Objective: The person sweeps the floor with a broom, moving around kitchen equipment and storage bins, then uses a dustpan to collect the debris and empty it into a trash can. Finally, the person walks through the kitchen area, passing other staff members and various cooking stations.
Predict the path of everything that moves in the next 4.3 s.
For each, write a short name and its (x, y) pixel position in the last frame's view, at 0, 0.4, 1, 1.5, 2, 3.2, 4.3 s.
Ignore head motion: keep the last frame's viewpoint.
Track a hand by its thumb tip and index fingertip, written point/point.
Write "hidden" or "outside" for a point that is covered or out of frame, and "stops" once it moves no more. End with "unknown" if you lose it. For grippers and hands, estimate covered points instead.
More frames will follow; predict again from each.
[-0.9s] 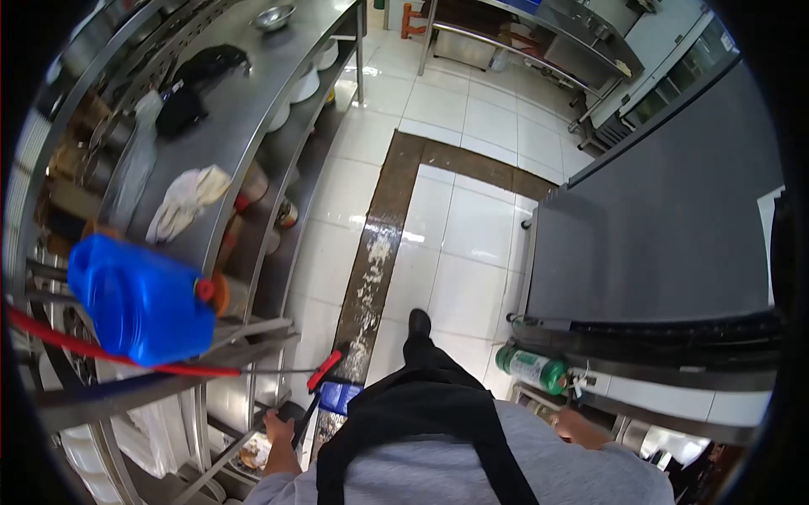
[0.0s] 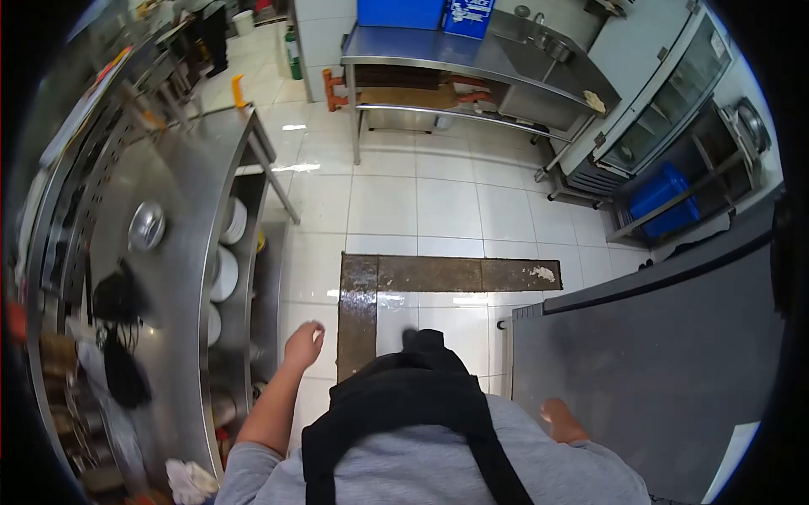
left hand: (322, 334)/(320, 329) (338, 213)/(338, 210) (279, 39)/(279, 35) (242, 42)/(240, 40) (206, 33)/(206, 32) (195, 59)/(195, 62) outside
right hand: (543, 414)/(542, 412) (463, 250)/(460, 247) (391, 113)/(388, 114) (303, 12)/(297, 13) (320, 54)/(320, 58) (282, 26)/(280, 28) outside/(269, 1)

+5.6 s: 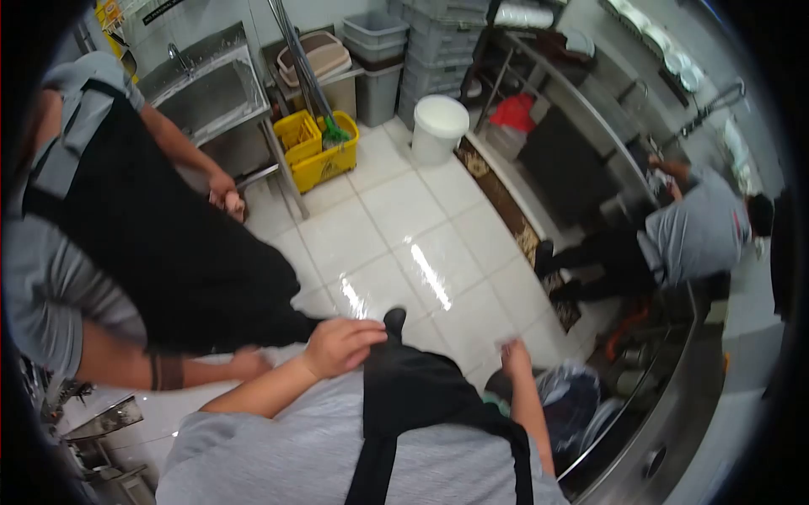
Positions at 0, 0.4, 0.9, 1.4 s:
left hand: (364, 343)/(380, 335) (444, 156)/(459, 143) (339, 215)/(332, 210) (341, 187)/(332, 191)
right hand: (503, 351)/(502, 347) (556, 339)/(552, 341) (534, 157)/(530, 159) (435, 126)/(432, 129)

